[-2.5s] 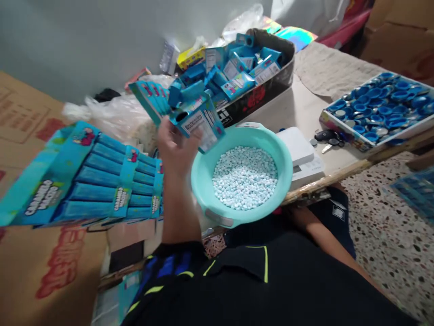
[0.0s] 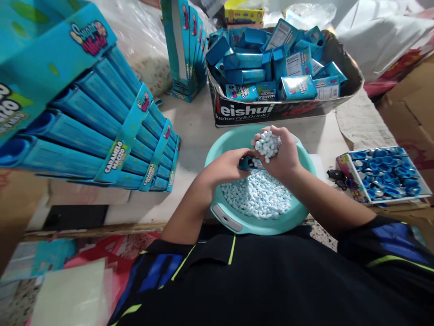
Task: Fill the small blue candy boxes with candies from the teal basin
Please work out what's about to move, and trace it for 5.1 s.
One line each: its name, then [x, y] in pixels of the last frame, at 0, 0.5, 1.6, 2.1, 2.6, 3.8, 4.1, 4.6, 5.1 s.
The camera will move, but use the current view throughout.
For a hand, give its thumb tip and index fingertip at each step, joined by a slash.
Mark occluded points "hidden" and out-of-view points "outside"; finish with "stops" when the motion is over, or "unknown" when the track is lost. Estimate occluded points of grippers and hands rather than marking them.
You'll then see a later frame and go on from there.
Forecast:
small blue candy box: [250, 164] [247, 164] [249, 157] [247, 151] [245, 144] [249, 151] [244, 146] [238, 137] [238, 142]
handful of pale blue candies: [267, 144] [262, 152] [273, 142] [280, 136] hidden [279, 135] [278, 137] [277, 137] [266, 146]
left hand: [249, 173]/[258, 160] [255, 174]/[260, 161] [259, 164]/[260, 156] [255, 157]/[249, 148] [253, 150]/[244, 140] [250, 158]/[250, 146] [247, 152]/[239, 141] [244, 146]/[231, 135] [241, 145]/[228, 137]
right hand: [270, 126]/[259, 132] [267, 128]/[258, 140] [269, 117]/[262, 139] [278, 111]/[283, 128] unknown

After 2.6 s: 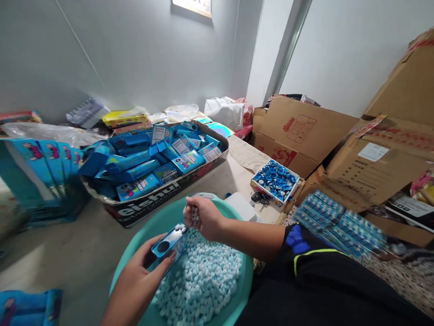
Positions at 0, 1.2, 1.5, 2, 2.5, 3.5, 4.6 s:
small blue candy box: [167, 244] [174, 251] [164, 252] [150, 252] [153, 255] [162, 257] [173, 252]
handful of pale blue candies: hidden [195, 216] [195, 217] [194, 218] [190, 232] hidden hidden
left hand: [177, 248]/[168, 237] [178, 260]/[174, 242] [168, 259]/[157, 250] [158, 258]/[140, 254] [156, 259]/[138, 258] [172, 262]/[164, 249] [181, 260]/[171, 244]

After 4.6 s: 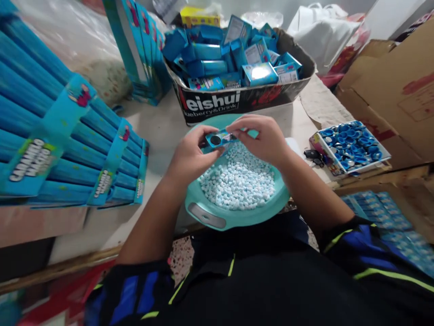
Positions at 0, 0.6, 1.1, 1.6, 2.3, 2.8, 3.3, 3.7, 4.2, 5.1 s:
small blue candy box: [220, 140] [215, 139] [211, 139] [207, 136] [220, 150] [221, 152] [217, 153] stops
handful of pale blue candies: hidden hidden hidden [225, 144] [230, 105] [224, 123] [219, 128] [217, 130] [219, 127] [215, 136]
left hand: [225, 150]/[219, 135] [220, 148]/[212, 132] [214, 145]/[206, 126] [212, 143]/[205, 125] [222, 158]/[221, 142] [223, 162]/[225, 146] [222, 161]/[222, 149] [223, 161]/[223, 148] [224, 162]/[225, 152] [224, 162]/[226, 152]
right hand: [235, 133]/[224, 135] [237, 209]/[250, 191] [214, 175]/[217, 170] [211, 152]/[214, 157] [219, 74]/[221, 97] [220, 90]/[219, 113] [210, 97]/[214, 119] [208, 99]/[214, 119] [211, 97]/[214, 118] [209, 101]/[214, 126]

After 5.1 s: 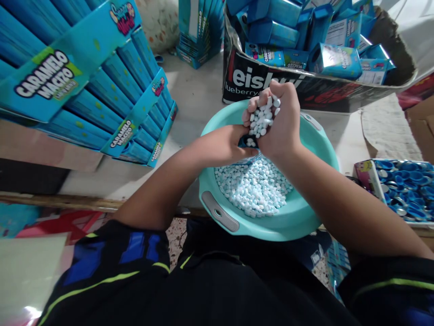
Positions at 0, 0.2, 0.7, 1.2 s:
small blue candy box: [249, 142] [248, 141] [248, 136] [247, 114]
left hand: [256, 153]/[260, 141] [255, 154]/[261, 136] [258, 145]/[266, 129] [254, 121]/[252, 99]
right hand: [280, 62]/[265, 103] [289, 63]/[264, 105] [302, 38]/[252, 93] [258, 96]/[260, 92]

